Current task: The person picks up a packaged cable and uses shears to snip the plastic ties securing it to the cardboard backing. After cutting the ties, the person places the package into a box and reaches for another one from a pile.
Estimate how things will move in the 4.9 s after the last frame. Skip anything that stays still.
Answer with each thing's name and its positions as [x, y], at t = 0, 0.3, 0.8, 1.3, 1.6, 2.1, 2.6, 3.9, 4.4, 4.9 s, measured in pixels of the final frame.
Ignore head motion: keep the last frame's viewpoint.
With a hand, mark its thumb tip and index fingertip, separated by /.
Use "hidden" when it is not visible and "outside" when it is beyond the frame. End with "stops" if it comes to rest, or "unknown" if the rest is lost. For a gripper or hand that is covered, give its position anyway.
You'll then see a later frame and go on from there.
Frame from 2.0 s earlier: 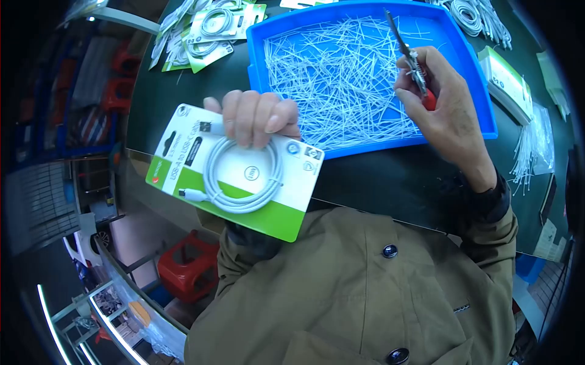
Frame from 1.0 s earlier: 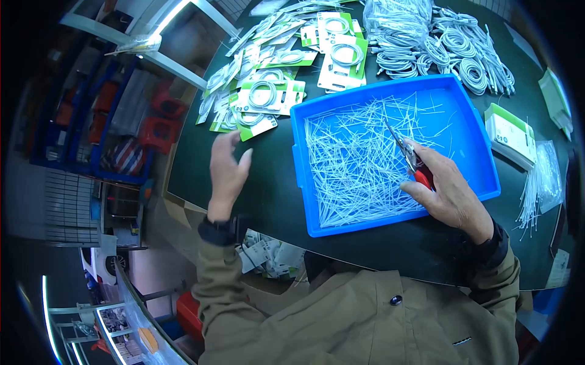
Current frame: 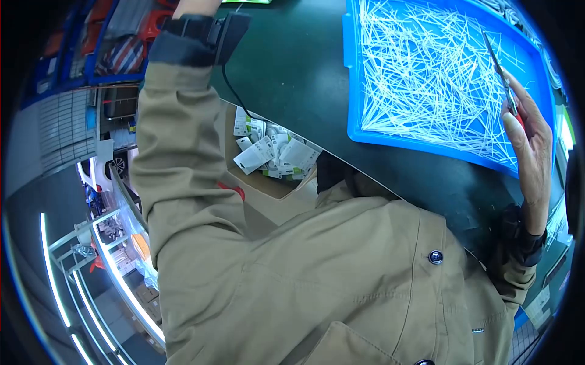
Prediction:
red-handled metal shears: [510, 99] [506, 111] [499, 123] [503, 128] [499, 132] [499, 143] [495, 148] [488, 160] [535, 155] [446, 169]
white cable on green-white card: outside outside [441, 54] [463, 71] [474, 75] [474, 86] [490, 94] [467, 73] [449, 32] [359, 82]
left hand: outside outside [400, 40]/[410, 26] [434, 58]/[436, 44] [458, 68]/[456, 47] [446, 53]/[459, 52] [465, 61]/[471, 59] [436, 36]/[445, 31] [401, 0]/outside outside/[373, 52]
right hand: [502, 117]/[505, 78] [498, 139]/[504, 81] [490, 165]/[516, 109] [493, 166]/[520, 120] [491, 167]/[521, 124] [491, 180]/[515, 134] [488, 182]/[510, 137] [484, 192]/[507, 150] [519, 191]/[550, 138] [461, 204]/[468, 140]

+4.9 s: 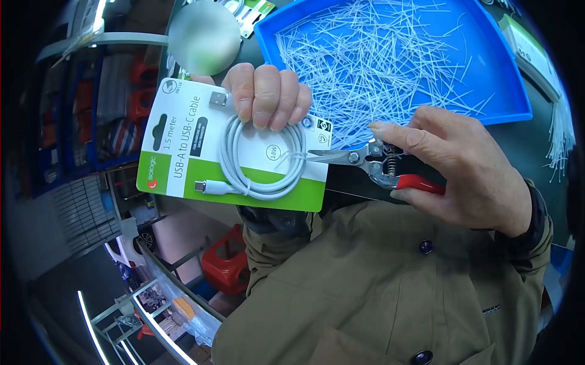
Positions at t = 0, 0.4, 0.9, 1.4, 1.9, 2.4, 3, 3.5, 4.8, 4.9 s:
red-handled metal shears: [375, 162] [379, 154] [398, 120] [402, 134] [459, 50] [445, 60] [448, 85] [473, 43] [442, 46] [446, 45]
white cable on green-white card: [236, 146] [251, 138] [255, 136] [347, 131] [331, 139] [311, 144] [338, 143] [246, 202] hidden hidden
white cable on green-white card: [210, 46] [210, 46] [210, 46] [210, 46] [210, 46] [210, 46] [210, 46] [210, 46] [207, 49] [198, 49]
left hand: [204, 71]/[238, 118] [217, 64]/[262, 112] [215, 69]/[266, 107] [308, 69]/[366, 103] [294, 64]/[349, 116] [277, 71]/[335, 115] [296, 62]/[366, 118] [198, 151]/[239, 184] [200, 63]/[197, 53] [192, 54]/[184, 52]
right hand: [416, 184]/[376, 127] [418, 174]/[382, 122] [425, 148]/[403, 96] [395, 152]/[403, 115] [427, 89]/[418, 82] [418, 105]/[418, 70] [410, 149]/[423, 125] [437, 77]/[443, 63] [444, 81]/[442, 62] [445, 75]/[435, 49]

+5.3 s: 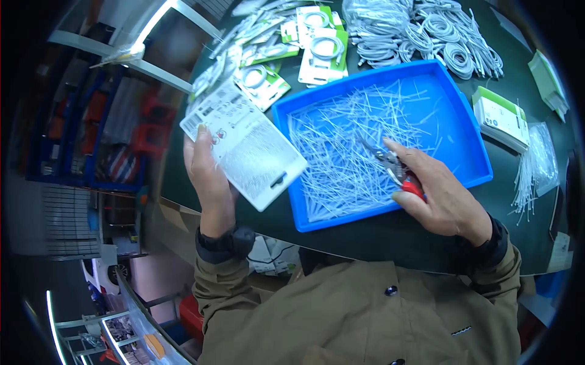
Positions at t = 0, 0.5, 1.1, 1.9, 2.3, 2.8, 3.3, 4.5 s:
red-handled metal shears: [394, 165] [383, 194] [392, 190] [390, 209] [391, 211] [395, 207] [397, 208] [415, 181]
white cable on green-white card: [243, 146] [330, 190] [346, 184] [364, 176] [371, 176] [370, 176] [377, 176] [393, 188]
left hand: [202, 125]/[213, 110] [280, 165]/[304, 150] [297, 168]/[314, 149] [322, 155]/[339, 141] [329, 157]/[344, 142] [327, 156]/[340, 140] [339, 155]/[353, 142] [370, 165]/[377, 149]
right hand: [396, 194]/[389, 141] [397, 220]/[391, 172] [400, 215]/[401, 172] [404, 233]/[396, 187] [407, 234]/[398, 187] [403, 232]/[402, 186] [405, 232]/[406, 189] [421, 208]/[421, 160]

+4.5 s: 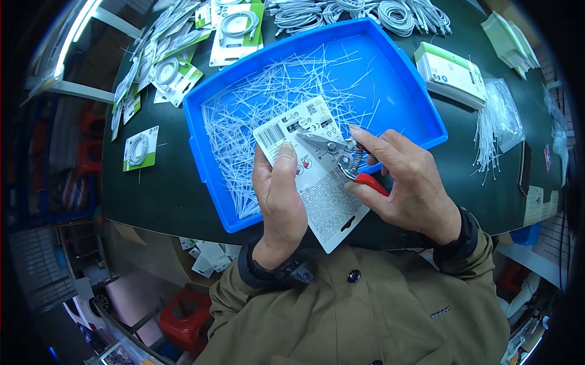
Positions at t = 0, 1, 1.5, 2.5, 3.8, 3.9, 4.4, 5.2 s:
red-handled metal shears: [348, 155] [365, 148] [264, 184] [257, 217] [360, 68] [353, 70] [331, 74] [320, 91]
white cable on green-white card: [314, 172] [307, 158] [195, 221] [205, 223] [248, 220] [231, 232] [194, 204] [143, 251]
left hand: [283, 147]/[293, 125] [275, 154]/[274, 130] [181, 176]/[206, 180] [191, 186]/[225, 184] [244, 175]/[271, 182] [223, 189]/[251, 193] [189, 179]/[212, 164] [114, 244]/[127, 241]
right hand: [361, 185]/[352, 129] [368, 183]/[369, 123] [299, 224]/[262, 151] [303, 229]/[255, 192] [317, 145]/[305, 118] [314, 141]/[303, 115] [315, 108]/[323, 79] [309, 120]/[310, 93]

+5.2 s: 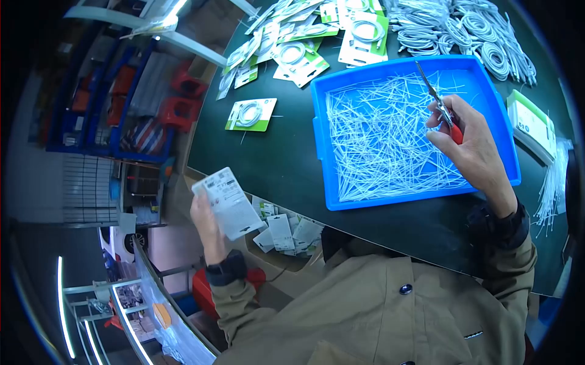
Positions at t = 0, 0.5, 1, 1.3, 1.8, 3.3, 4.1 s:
red-handled metal shears: [443, 113] [436, 121] [441, 122] [434, 121] [427, 151] [445, 170] [432, 196]
white cable on green-white card: [250, 114] [250, 114] [261, 108] [275, 117] [320, 147] [397, 155] [400, 160]
left hand: [200, 188]/[214, 190] [229, 180]/[218, 173] [250, 121]/[256, 104] [223, 107]/[222, 95] [282, 128]/[292, 110] [382, 149]/[381, 126] [384, 143]/[389, 130]
right hand: [432, 133]/[435, 113] [426, 144]/[428, 122] [427, 143]/[424, 119] [419, 145]/[416, 115] [424, 180]/[422, 122] [446, 200]/[452, 150] [436, 224]/[440, 173]

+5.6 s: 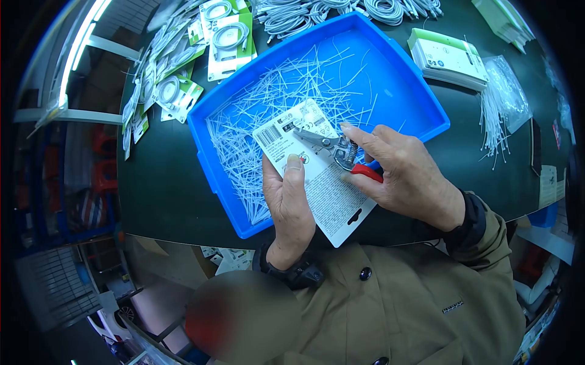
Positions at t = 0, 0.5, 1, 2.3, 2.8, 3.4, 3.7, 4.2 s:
red-handled metal shears: [341, 151] [361, 135] [266, 202] [279, 207] [286, 158] [332, 89] [325, 78] [326, 83]
white cable on green-white card: [315, 171] [287, 157] [207, 222] [221, 226] [284, 212] [274, 207] [214, 247] [207, 292]
left hand: [292, 158]/[292, 132] [252, 160]/[260, 140] [191, 168]/[218, 185] [208, 180]/[237, 185] [308, 177]/[293, 157] [265, 162]/[282, 165] [201, 217]/[221, 211] [184, 281]/[193, 278]
right hand: [352, 177]/[347, 129] [364, 170]/[357, 113] [303, 228]/[267, 177] [326, 224]/[286, 183] [294, 202]/[292, 146] [306, 184]/[293, 154] [308, 151]/[301, 122] [328, 112]/[326, 74]

